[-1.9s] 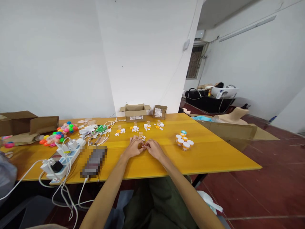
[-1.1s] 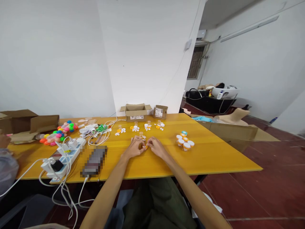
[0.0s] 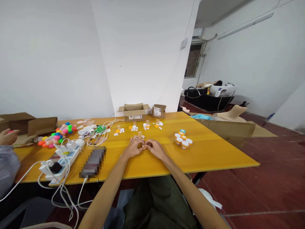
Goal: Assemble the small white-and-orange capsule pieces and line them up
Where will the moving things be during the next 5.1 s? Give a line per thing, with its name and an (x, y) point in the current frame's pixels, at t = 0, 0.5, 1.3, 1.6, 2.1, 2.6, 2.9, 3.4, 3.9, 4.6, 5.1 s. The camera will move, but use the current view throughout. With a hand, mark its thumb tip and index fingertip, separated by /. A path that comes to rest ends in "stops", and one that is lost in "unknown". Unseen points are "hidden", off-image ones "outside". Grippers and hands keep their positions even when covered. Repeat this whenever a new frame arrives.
orange capsule piece: (144, 146) (144, 145) (145, 144) (145, 144) (145, 145) (144, 146) (144, 146) (144, 146) (144, 146) (148, 139) (150, 141)
left hand: (146, 147)/(145, 148) (145, 147)/(145, 148) (141, 146)/(143, 148) (141, 147)/(143, 148) (143, 146)/(143, 147) (143, 142)/(143, 143) (139, 139)/(142, 140) (140, 145)/(144, 143) (142, 147)/(146, 146) (144, 148)/(145, 148) (143, 147)/(144, 149)
right hand: (145, 146)/(144, 146) (145, 146)/(143, 146) (143, 148)/(143, 147) (143, 148)/(144, 147) (144, 148)/(144, 147) (143, 148)/(144, 147) (143, 148)/(144, 147) (143, 146)/(143, 146) (143, 147)/(145, 146) (148, 141)/(149, 142) (152, 143)/(150, 145)

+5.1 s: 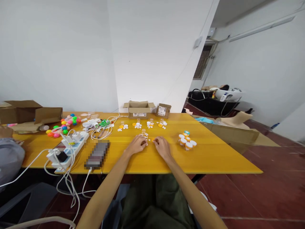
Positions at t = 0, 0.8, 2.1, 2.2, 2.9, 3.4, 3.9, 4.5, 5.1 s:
left hand: (146, 144)/(146, 146) (144, 143)/(146, 145) (147, 141)/(148, 144) (147, 142)/(148, 144) (144, 144)/(145, 146) (146, 143)/(148, 144) (146, 142)/(147, 144) (144, 140)/(145, 142) (142, 138)/(145, 139)
right hand: (154, 141)/(153, 143) (152, 140)/(147, 140) (147, 143)/(145, 143) (147, 144)/(145, 144) (147, 145)/(145, 145) (147, 145)/(146, 145) (148, 145)/(146, 145) (148, 143)/(146, 144) (149, 142)/(146, 142)

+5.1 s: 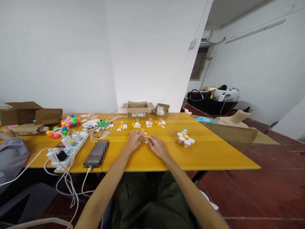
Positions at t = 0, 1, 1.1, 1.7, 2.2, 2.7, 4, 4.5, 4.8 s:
left hand: (142, 138)/(144, 139) (141, 141)/(146, 139) (140, 141)/(146, 138) (136, 136)/(140, 134) (137, 136)/(139, 134) (137, 136)/(140, 134) (130, 129)/(131, 129) stops
right hand: (148, 141)/(145, 141) (151, 142)/(145, 141) (151, 142)/(145, 141) (146, 142)/(142, 140) (148, 142)/(143, 141) (146, 140)/(143, 140) (135, 136)/(136, 132) (134, 137)/(136, 134) (135, 138)/(137, 136)

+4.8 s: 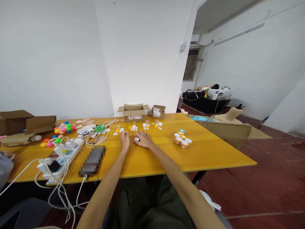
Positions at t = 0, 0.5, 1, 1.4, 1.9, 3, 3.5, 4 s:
left hand: (127, 134)/(128, 134) (128, 134)/(129, 134) (128, 134)/(129, 134) (128, 134)/(129, 134) (128, 134)/(129, 134) (130, 134)/(131, 135) (142, 143)/(142, 145) (154, 139)/(155, 140)
right hand: (132, 142)/(134, 140) (134, 142)/(135, 140) (132, 142)/(135, 139) (134, 143)/(136, 139) (132, 140)/(136, 139) (154, 136)/(155, 136) (154, 135)/(155, 136) (156, 130)/(152, 134)

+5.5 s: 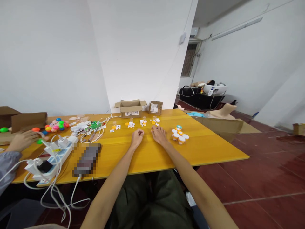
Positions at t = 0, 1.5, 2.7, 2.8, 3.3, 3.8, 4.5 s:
right hand: (152, 131)/(151, 130) (163, 119)/(163, 119) (163, 115)/(161, 115) (161, 116)/(159, 117) (147, 132)/(147, 133) (153, 126)/(152, 132) (154, 132)/(152, 133)

